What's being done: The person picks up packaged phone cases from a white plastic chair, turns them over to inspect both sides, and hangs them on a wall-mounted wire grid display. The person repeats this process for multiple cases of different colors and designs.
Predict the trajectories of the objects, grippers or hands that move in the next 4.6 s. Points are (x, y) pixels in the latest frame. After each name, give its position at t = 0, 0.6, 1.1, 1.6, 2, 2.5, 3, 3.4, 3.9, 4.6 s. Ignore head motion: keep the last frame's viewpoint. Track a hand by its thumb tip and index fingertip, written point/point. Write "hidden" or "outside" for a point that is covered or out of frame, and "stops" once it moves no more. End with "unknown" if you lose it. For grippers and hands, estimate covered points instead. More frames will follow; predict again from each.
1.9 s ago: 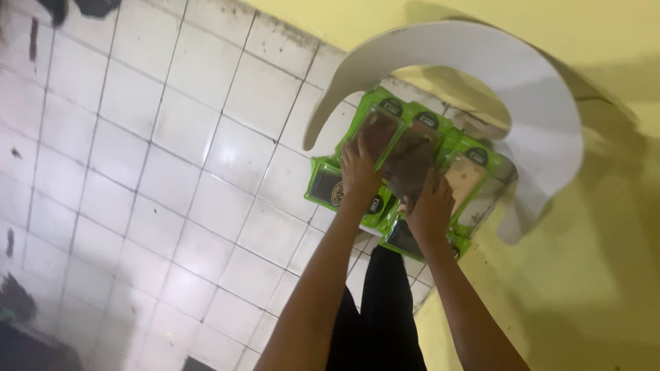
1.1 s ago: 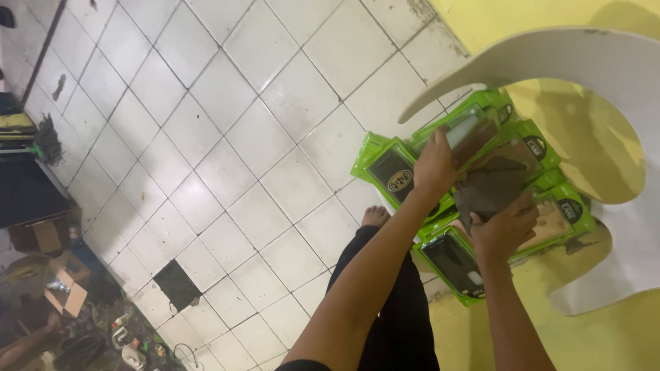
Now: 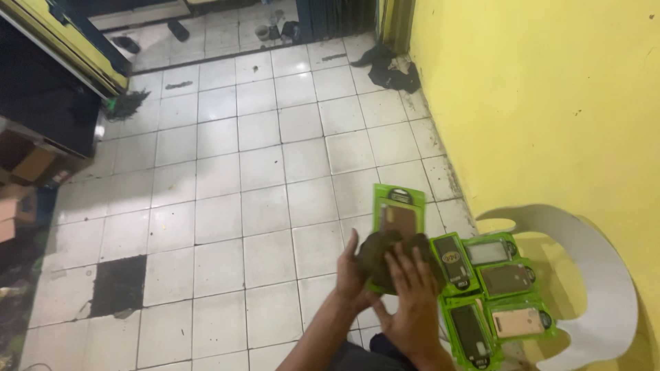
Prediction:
maroon phone case in green packaging: (398, 233) (336, 227) (350, 252) (311, 272) (310, 219) (384, 221) (423, 231) (421, 236) (432, 247) (382, 182)
gray-brown cleaning cloth: (394, 260) (336, 251) (328, 258) (308, 207) (308, 252) (453, 272) (438, 237) (484, 281) (496, 281) (496, 281)
left hand: (350, 234)/(393, 234) (321, 243)/(344, 229) (334, 256)/(341, 231) (282, 240)/(320, 227) (287, 208)/(318, 198) (381, 220)/(374, 204) (410, 219)/(430, 223) (411, 219)/(416, 234) (420, 230)/(426, 246) (373, 167)/(378, 166)
right hand: (373, 293)/(388, 257) (341, 282)/(332, 242) (334, 296)/(336, 256) (289, 243)/(312, 198) (298, 284)/(315, 252) (458, 272)/(451, 274) (413, 266)/(418, 247) (493, 289)/(492, 296) (478, 289)/(490, 294) (400, 171)/(400, 173)

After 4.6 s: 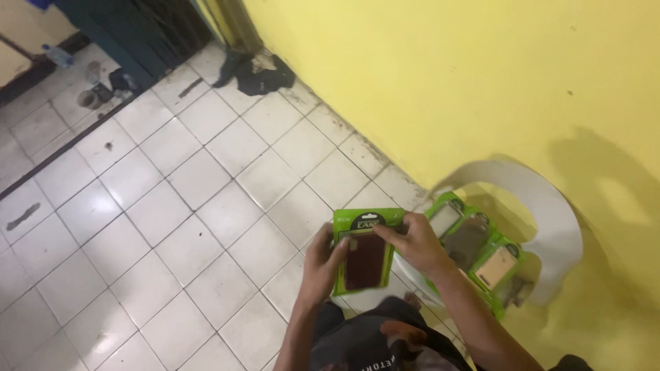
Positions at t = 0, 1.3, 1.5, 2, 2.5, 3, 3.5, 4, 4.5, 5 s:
maroon phone case in green packaging: (365, 254) outside outside outside outside hidden hidden hidden hidden hidden
peach phone case in green packaging: (497, 266) (497, 266) (497, 266) (497, 266) (497, 266) (497, 266) (497, 266) (497, 266) (523, 250) (447, 231)
left hand: (348, 244)/(349, 235) outside outside outside outside (422, 163)/(430, 165) (479, 242)/(481, 237) (501, 253)/(506, 235) (508, 252)/(503, 234) (447, 233)/(441, 225)
right hand: (376, 232)/(375, 230) outside outside outside outside (493, 240)/(502, 238) (515, 297)/(518, 297) (515, 273)/(530, 278) (517, 268)/(529, 268) (480, 236)/(493, 231)

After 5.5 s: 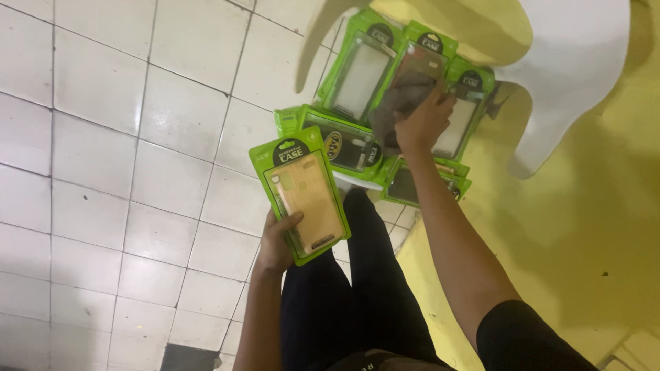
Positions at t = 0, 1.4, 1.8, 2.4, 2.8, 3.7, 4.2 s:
peach phone case in green packaging: (303, 197) outside outside outside outside (352, 273) (365, 230)
gray-brown cleaning cloth: (400, 109) hidden hidden outside hidden (472, 212) (412, 144)
left hand: (299, 215)/(301, 191) outside/(496, 348) outside/(462, 354) outside/(394, 346) outside (266, 242)/(358, 209) (355, 176)/(377, 180)

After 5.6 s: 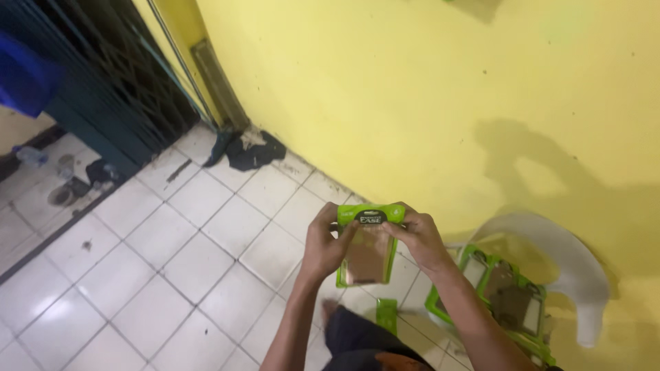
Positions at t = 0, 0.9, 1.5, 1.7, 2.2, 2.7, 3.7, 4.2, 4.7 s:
peach phone case in green packaging: (368, 246) outside outside outside outside hidden hidden hidden hidden
black ribbed phone case in green packaging: (549, 346) (549, 346) (549, 346) (549, 346) (549, 346) (549, 346) (549, 346) (597, 342) (523, 304)
left hand: (355, 222)/(353, 216) outside outside outside outside (441, 205)/(445, 205) (544, 344)/(570, 336) (548, 353)/(559, 331) (504, 316)/(491, 302)
right hand: (384, 225)/(378, 222) outside outside outside outside (508, 292)/(520, 292) outside (563, 361)/(556, 364) (541, 298)/(558, 303)

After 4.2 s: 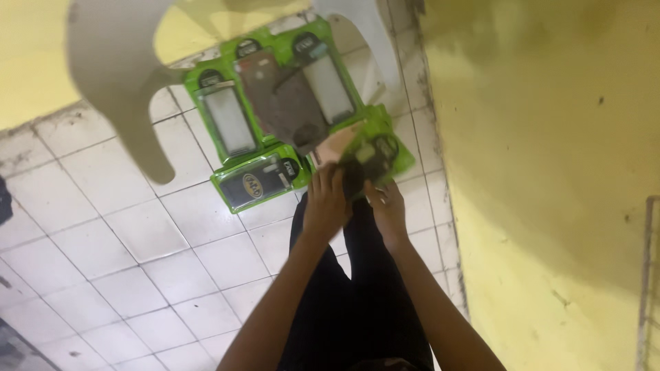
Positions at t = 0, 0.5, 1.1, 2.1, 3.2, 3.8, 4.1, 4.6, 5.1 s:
black ribbed phone case in green packaging: (367, 165) (274, 229) (249, 268) outside outside outside (161, 323) (206, 281) (147, 368)
gray-brown cleaning cloth: (292, 108) (291, 123) (310, 147) outside outside outside (323, 216) (290, 147) (321, 133)
left hand: (347, 199)/(339, 166) (265, 245)/(251, 225) (230, 291)/(233, 261) outside outside outside (92, 367)/(130, 316) (162, 292)/(188, 264) outside/(136, 353)
right hand: (367, 185)/(371, 179) (301, 135)/(323, 114) (311, 171)/(314, 147) outside outside outside (322, 228)/(322, 216) (300, 163)/(302, 156) (223, 321)/(226, 290)

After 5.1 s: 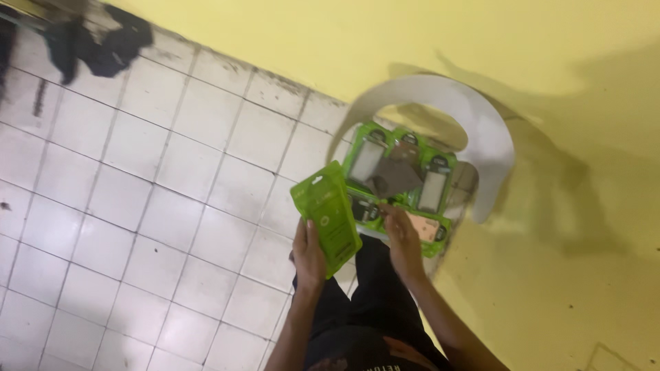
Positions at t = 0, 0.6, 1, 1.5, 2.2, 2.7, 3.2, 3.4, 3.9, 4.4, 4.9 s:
black ribbed phone case in green packaging: (327, 220) (198, 310) (45, 181) hidden hidden hidden hidden hidden hidden hidden hidden
black-rimmed translucent phone case in green packaging: (433, 187) (433, 187) (433, 187) (433, 187) (433, 187) (433, 187) (433, 187) (433, 187) (433, 187) (433, 187) (481, 186)
left hand: (311, 221)/(316, 209) (192, 346)/(147, 305) (66, 245)/outside unknown
right hand: (391, 221)/(382, 210) (230, 279)/(224, 257) (120, 239)/(127, 177) unknown

